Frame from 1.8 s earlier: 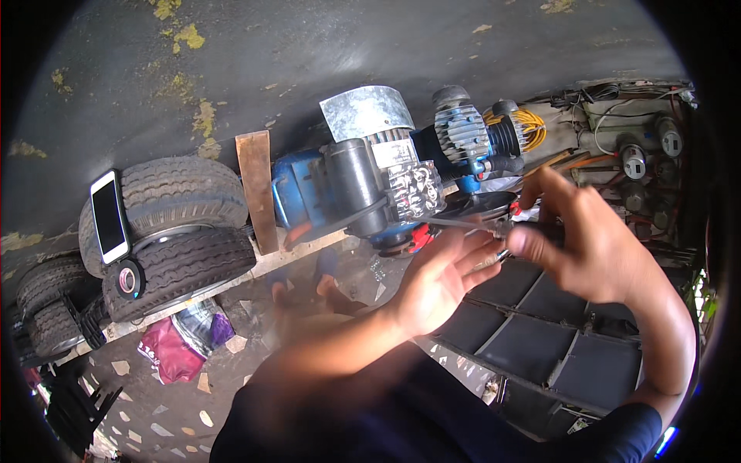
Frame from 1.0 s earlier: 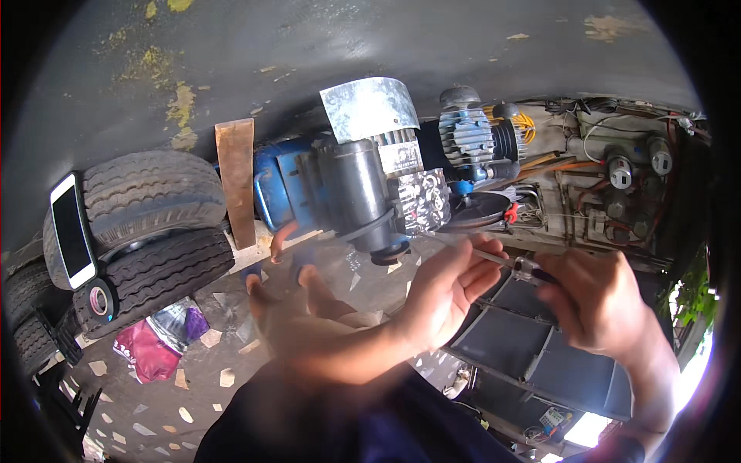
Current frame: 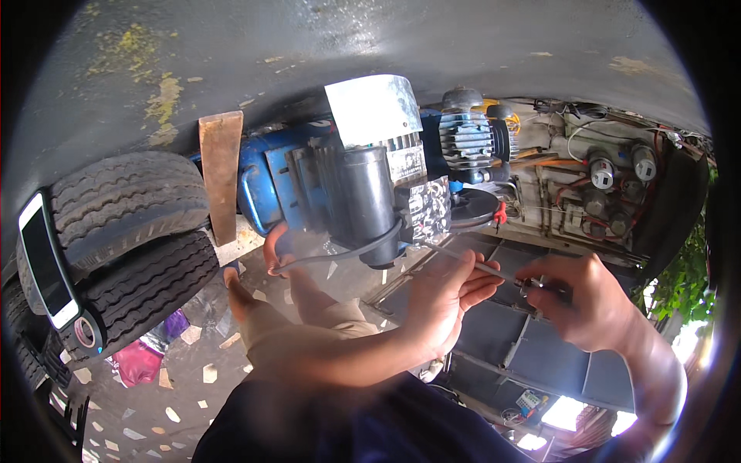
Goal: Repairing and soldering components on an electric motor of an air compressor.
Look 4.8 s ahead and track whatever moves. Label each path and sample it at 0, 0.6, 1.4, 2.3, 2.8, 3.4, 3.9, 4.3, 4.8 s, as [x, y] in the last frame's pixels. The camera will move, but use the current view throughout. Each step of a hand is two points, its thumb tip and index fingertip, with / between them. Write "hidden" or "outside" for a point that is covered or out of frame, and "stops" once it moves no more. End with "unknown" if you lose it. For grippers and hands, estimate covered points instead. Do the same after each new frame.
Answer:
long screwdriver with dark handle: [521, 284] [536, 293] [373, 280] [320, 263] hidden hidden hidden hidden hidden
red-handled soldering iron: [500, 213] [500, 213] [500, 213] [500, 213] [500, 213] [500, 213] [500, 213] [498, 220] [497, 232]
left hand: [464, 251]/[483, 256] [414, 281]/[408, 271] [381, 225]/[389, 168] [390, 230]/[392, 164] [396, 243]/[399, 164] [407, 229]/[413, 161] [383, 218]/[387, 157] [386, 238]/[390, 163] [400, 236]/[394, 164]
right hand: [536, 293]/[524, 273] [539, 308]/[542, 290] [376, 286]/[374, 277] [328, 269]/[317, 262] [285, 231]/[277, 223] [306, 228]/[312, 209] [497, 210]/[509, 194] [481, 210]/[487, 199] [471, 221]/[478, 209]

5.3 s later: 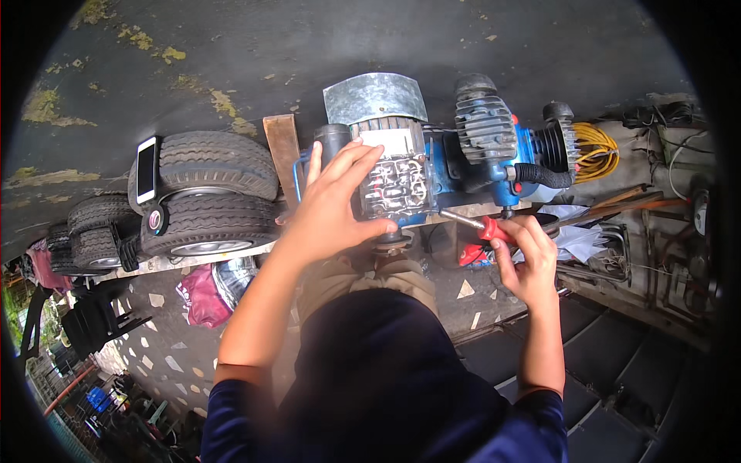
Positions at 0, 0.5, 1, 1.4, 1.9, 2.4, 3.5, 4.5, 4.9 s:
red-handled soldering iron: [489, 228] [474, 228] [442, 254] [430, 249] [444, 250] [436, 248] [441, 249] [446, 248] [449, 248]
left hand: [386, 224]/[383, 149] [383, 224]/[385, 147] [371, 218]/[384, 149] unknown
right hand: [497, 239]/[500, 223] [487, 239]/[488, 222] [445, 264]/[449, 253] [431, 259]/[437, 246] [445, 260]/[449, 250] [434, 258]/[440, 245] [438, 260]/[444, 247] [446, 260]/[450, 249] [448, 261]/[452, 249]

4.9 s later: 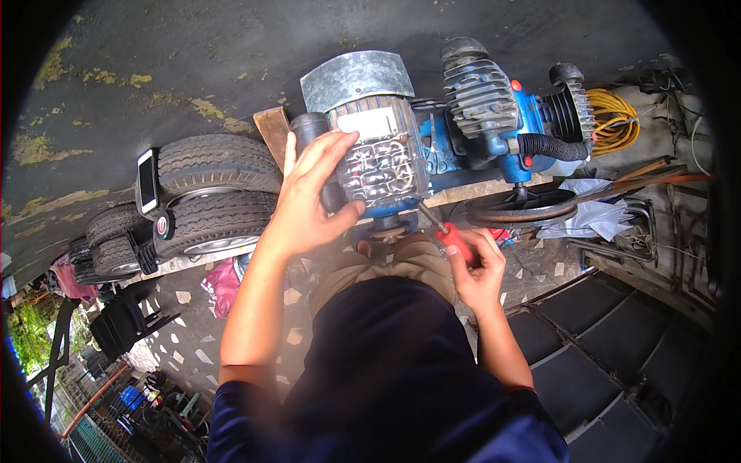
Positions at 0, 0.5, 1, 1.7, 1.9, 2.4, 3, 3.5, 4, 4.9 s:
red-handled soldering iron: [447, 234] [461, 249] [459, 255] [462, 254] [450, 249] [433, 239] [434, 238] [437, 238] [439, 239] [454, 250]
left hand: [354, 205]/[357, 135] [390, 206]/[376, 134] [389, 208]/[374, 133] [400, 202]/[386, 132] [390, 205]/[384, 128] [380, 206]/[385, 128] [378, 205]/[384, 128] [378, 205]/[383, 130] [377, 206]/[384, 130] [398, 202]/[393, 132]
right hand: [452, 246]/[456, 234] [463, 260]/[468, 249] [462, 265]/[467, 254] [463, 264]/[468, 252] [452, 258]/[457, 247] [435, 251]/[440, 237] [436, 250]/[443, 237] [439, 249]/[444, 236] [442, 250]/[446, 236] [455, 261]/[459, 250]

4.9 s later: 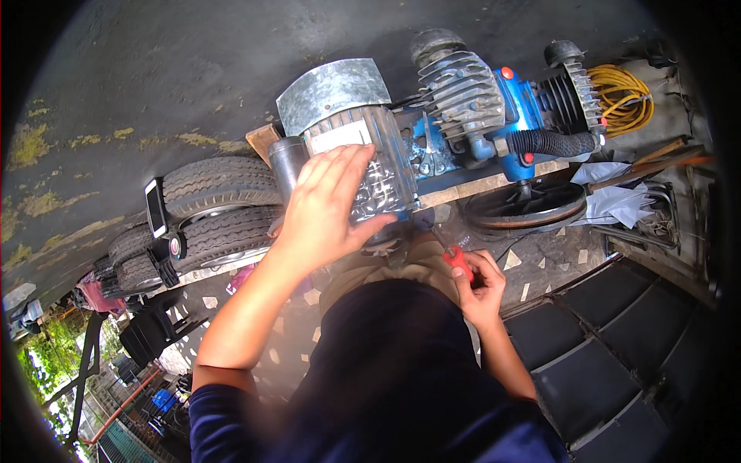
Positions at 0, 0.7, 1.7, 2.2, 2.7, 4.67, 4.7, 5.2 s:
red-handled soldering iron: [454, 256] [446, 255] [477, 243] [461, 238] [455, 245] [423, 227] stops
left hand: [384, 215]/[369, 146] [386, 223]/[372, 140] [381, 227]/[391, 204] [376, 213]/[402, 188] [356, 216]/[384, 204] [367, 200]/[381, 177] stops
right hand: [456, 267]/[459, 256] [449, 267]/[449, 257] [477, 254]/[479, 238] [465, 249]/[461, 238] [458, 255]/[456, 244] [436, 231]/[424, 226] stops

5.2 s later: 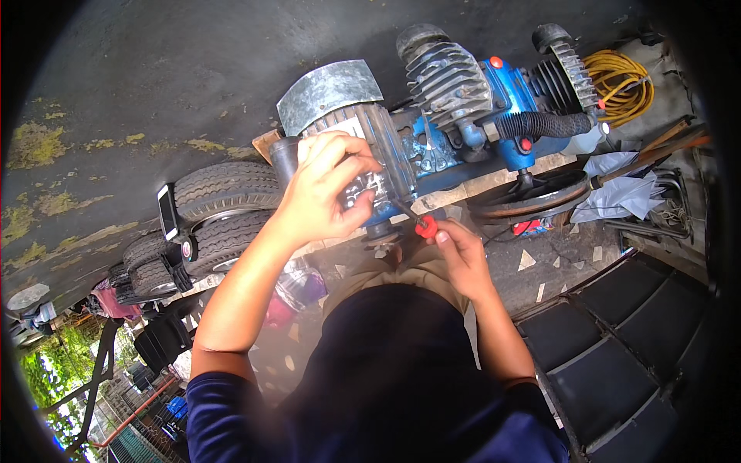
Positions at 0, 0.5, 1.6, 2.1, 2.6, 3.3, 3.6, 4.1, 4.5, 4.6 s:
red-handled soldering iron: [426, 227] [427, 234] [449, 253] [450, 257] [476, 245] [463, 111] [374, 52] [385, 93] [379, 106] [379, 104]
left hand: [364, 195]/[375, 169] [364, 195]/[375, 167] [365, 205]/[376, 198] [359, 205]/[375, 197] [310, 173]/[300, 139] [330, 194]/[314, 162] [333, 189]/[316, 167] [341, 183]/[322, 173] stops
right hand: [438, 230]/[427, 227] [439, 238]/[428, 233] [457, 257]/[447, 250] [460, 262]/[452, 258] [485, 257]/[478, 245] [487, 124]/[477, 103] [385, 41]/[386, 36] [403, 81]/[394, 74] [397, 96]/[385, 93] [398, 96]/[386, 92]

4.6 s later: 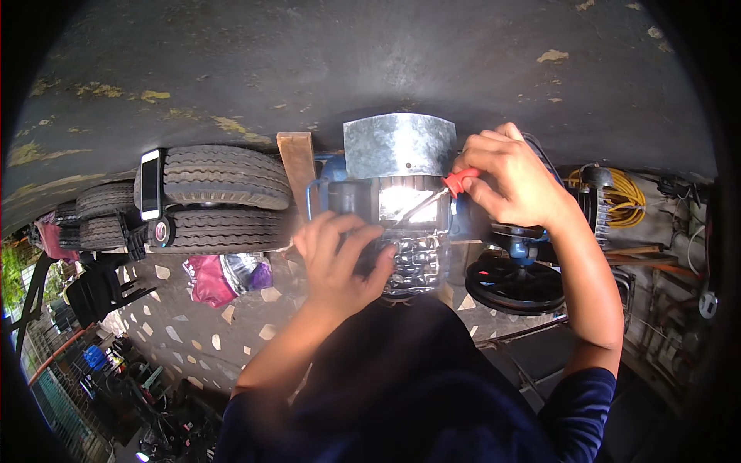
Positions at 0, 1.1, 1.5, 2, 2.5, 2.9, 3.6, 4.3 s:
red-handled soldering iron: [455, 183] [464, 184] [469, 186] [479, 187] [491, 177] [507, 177] [518, 196] [459, 210]
right hand: [477, 187]/[466, 175] [490, 191]/[475, 174] [495, 190]/[481, 175] [504, 192]/[490, 175] [513, 180]/[505, 169] [529, 183]/[524, 170] [536, 202]/[538, 192] [446, 223]/[443, 223]

